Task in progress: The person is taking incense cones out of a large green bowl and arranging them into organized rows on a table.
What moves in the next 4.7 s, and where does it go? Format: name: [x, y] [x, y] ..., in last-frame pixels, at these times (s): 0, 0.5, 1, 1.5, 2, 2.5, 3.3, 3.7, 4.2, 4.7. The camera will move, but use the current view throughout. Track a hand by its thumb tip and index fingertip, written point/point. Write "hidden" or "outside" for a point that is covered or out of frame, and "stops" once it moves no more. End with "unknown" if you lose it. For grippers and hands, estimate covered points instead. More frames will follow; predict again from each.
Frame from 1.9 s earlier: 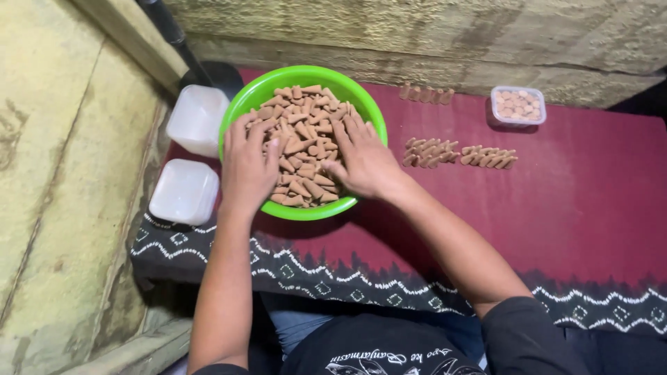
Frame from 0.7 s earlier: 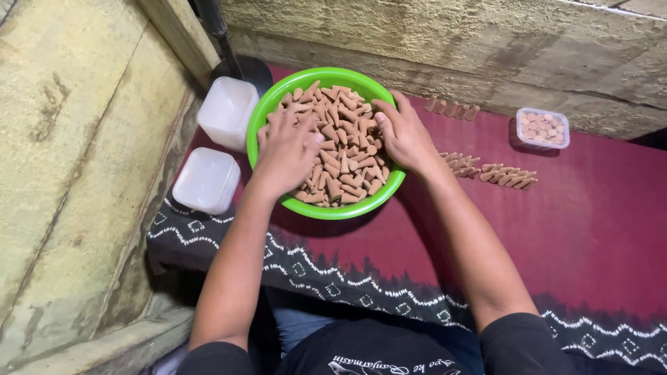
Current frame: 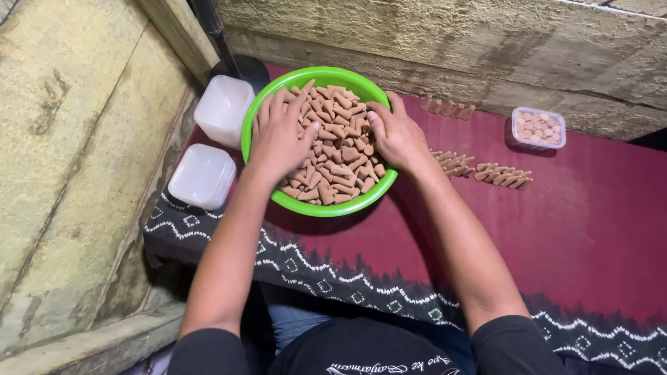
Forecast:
left hand: [319, 127]/[305, 96] [351, 168]/[349, 133] [330, 189]/[331, 157] [306, 108]/[300, 99] [318, 110]/[311, 109] [314, 118]/[315, 105] [315, 97]/[318, 78] stops
right hand: [371, 114]/[367, 108] [369, 114]/[365, 108] [370, 114]/[366, 109] [371, 117]/[366, 107] [363, 108]/[359, 104] [330, 99]/[330, 98] [332, 95]/[329, 77] [332, 91]/[329, 69] [334, 93]/[332, 64] [331, 96]/[325, 70]

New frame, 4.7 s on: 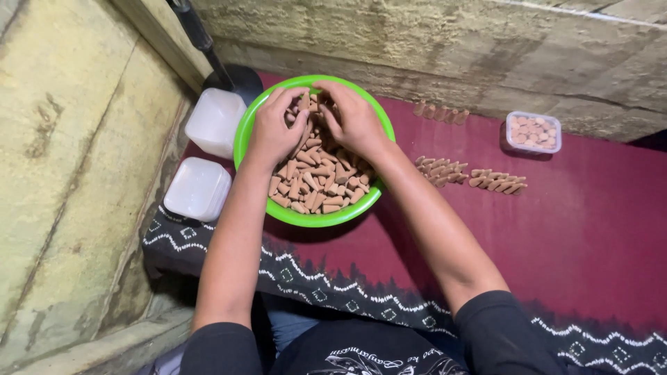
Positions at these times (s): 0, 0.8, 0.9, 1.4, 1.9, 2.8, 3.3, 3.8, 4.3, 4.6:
brown incense cone: [314, 102] [365, 147] [372, 153] [405, 182] [483, 183] [466, 179] stops
left hand: [305, 109]/[306, 88] [312, 113]/[315, 95] [317, 112]/[320, 94] [400, 169]/[399, 163] [458, 192]/[460, 183] [462, 183]/[458, 178] [460, 184]/[458, 176] [462, 183]/[458, 179] [458, 183]/[459, 179] [467, 176]/[463, 179]
right hand: [321, 107]/[313, 83] [337, 149]/[331, 138] [340, 148]/[334, 136] [404, 185]/[401, 179] [483, 184]/[484, 178] [467, 180]/[467, 175] [468, 181]/[470, 175] [478, 184]/[479, 178] [465, 187]/[468, 183] [467, 185]/[472, 182]

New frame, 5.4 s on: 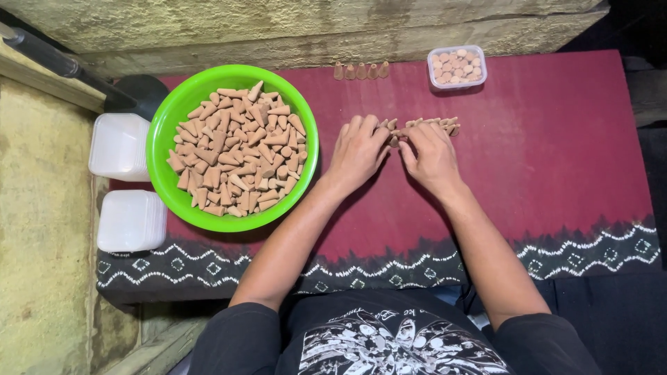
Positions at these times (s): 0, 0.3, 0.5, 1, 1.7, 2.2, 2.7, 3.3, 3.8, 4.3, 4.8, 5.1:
brown incense cone: hidden hidden hidden hidden hidden hidden hidden hidden [244, 123] [275, 101] stops
left hand: [387, 149]/[383, 142] [389, 148]/[383, 142] [390, 145]/[384, 142] [388, 146]/[382, 144] [203, 181]/[210, 171] [187, 186]/[182, 170] [167, 186]/[160, 170] [145, 190]/[150, 170] [203, 163]/[184, 136] [273, 195]/[253, 145] [252, 161]/[248, 130] [224, 123]/[224, 103]
right hand: [400, 142]/[401, 136] [397, 143]/[398, 140] [400, 143]/[402, 140] [403, 137]/[405, 138] [261, 192]/[247, 150] [225, 137]/[197, 104] [242, 165]/[237, 127] [197, 178]/[177, 165] [243, 123]/[251, 116] [272, 106]/[275, 89] stops

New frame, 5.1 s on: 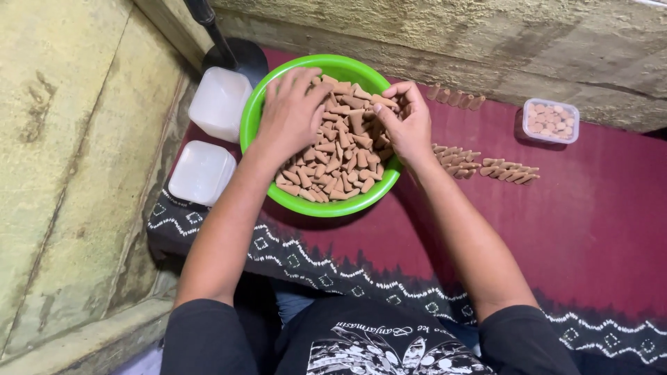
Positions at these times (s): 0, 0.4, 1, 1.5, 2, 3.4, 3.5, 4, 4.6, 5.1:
brown incense cone: [385, 102] [390, 100] [385, 101] [382, 100] [383, 99] [385, 98] [385, 98] [385, 95] [378, 97] [369, 105]
left hand: [326, 111]/[334, 93] [359, 170]/[369, 145] [320, 131]/[331, 117] [298, 130]/[299, 129] [326, 171]/[325, 165] [365, 142]/[360, 112] [368, 136]/[361, 118] [368, 128]/[369, 122] [354, 98]/[357, 91] [354, 100]/[361, 92]
right hand: [377, 105]/[388, 95] [384, 101]/[396, 89] [378, 105]/[388, 97] [382, 101]/[378, 94] [383, 99]/[378, 94] [384, 100]/[381, 93] [384, 99]/[381, 92] [387, 96]/[384, 86] [388, 97]/[396, 77] [378, 104]/[386, 84]

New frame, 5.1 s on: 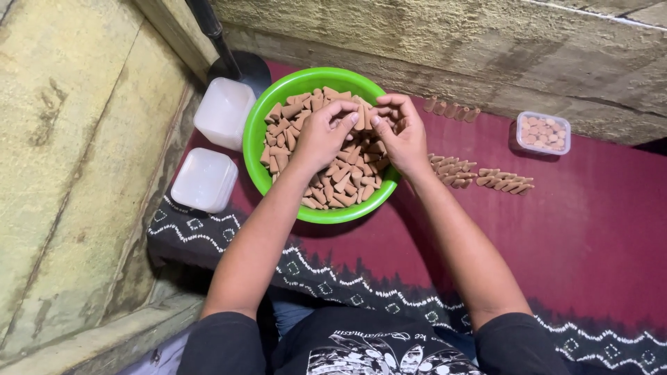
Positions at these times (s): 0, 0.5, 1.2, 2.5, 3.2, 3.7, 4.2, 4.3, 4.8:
brown incense cone: [369, 117] [381, 107] [379, 109] [359, 123] [357, 123] [363, 127] [414, 210] [423, 221] [501, 206]
left hand: [355, 112]/[361, 104] [346, 135]/[351, 122] [320, 149]/[320, 148] [351, 122]/[353, 112] [353, 121]/[353, 108] [345, 117]/[344, 104] [384, 226]/[389, 217] [397, 234]/[402, 225] [473, 213]/[475, 206]
right hand: [377, 116]/[385, 97] [385, 108]/[383, 87] [381, 110]/[380, 94] [362, 123]/[358, 107] [362, 123]/[358, 108] [368, 128]/[365, 115] [419, 216]/[414, 207] [430, 225]/[425, 218] [510, 206]/[508, 197]

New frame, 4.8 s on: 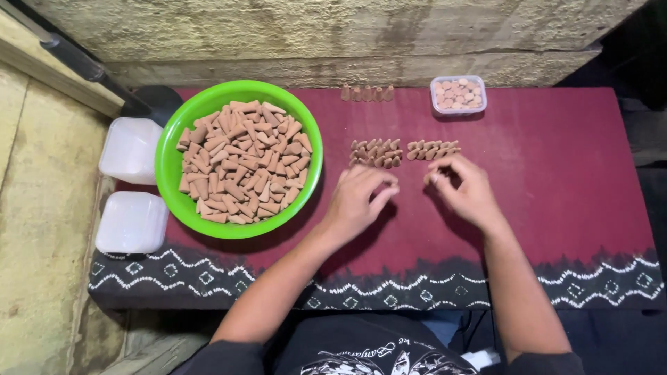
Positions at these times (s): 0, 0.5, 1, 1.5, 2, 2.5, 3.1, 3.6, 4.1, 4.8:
brown incense cone: [429, 178] [425, 164] [421, 162] [422, 160] [413, 164] stops
left hand: [395, 192]/[393, 185] [414, 162]/[412, 159] [414, 158]/[413, 160] [413, 159]/[414, 159] [404, 170]/[392, 173] [312, 213]/[301, 219] [196, 202]/[207, 184] [178, 220]/[185, 205] [170, 227]/[190, 212] [178, 226]/[197, 211]
right hand: [434, 177]/[430, 168] [430, 163]/[430, 157] [425, 160]/[423, 155] [429, 162]/[426, 155] [433, 161]/[437, 170] [374, 173]/[361, 166] [211, 145]/[213, 114] [218, 227]/[204, 200] [217, 162]/[218, 159] [206, 193]/[200, 181]

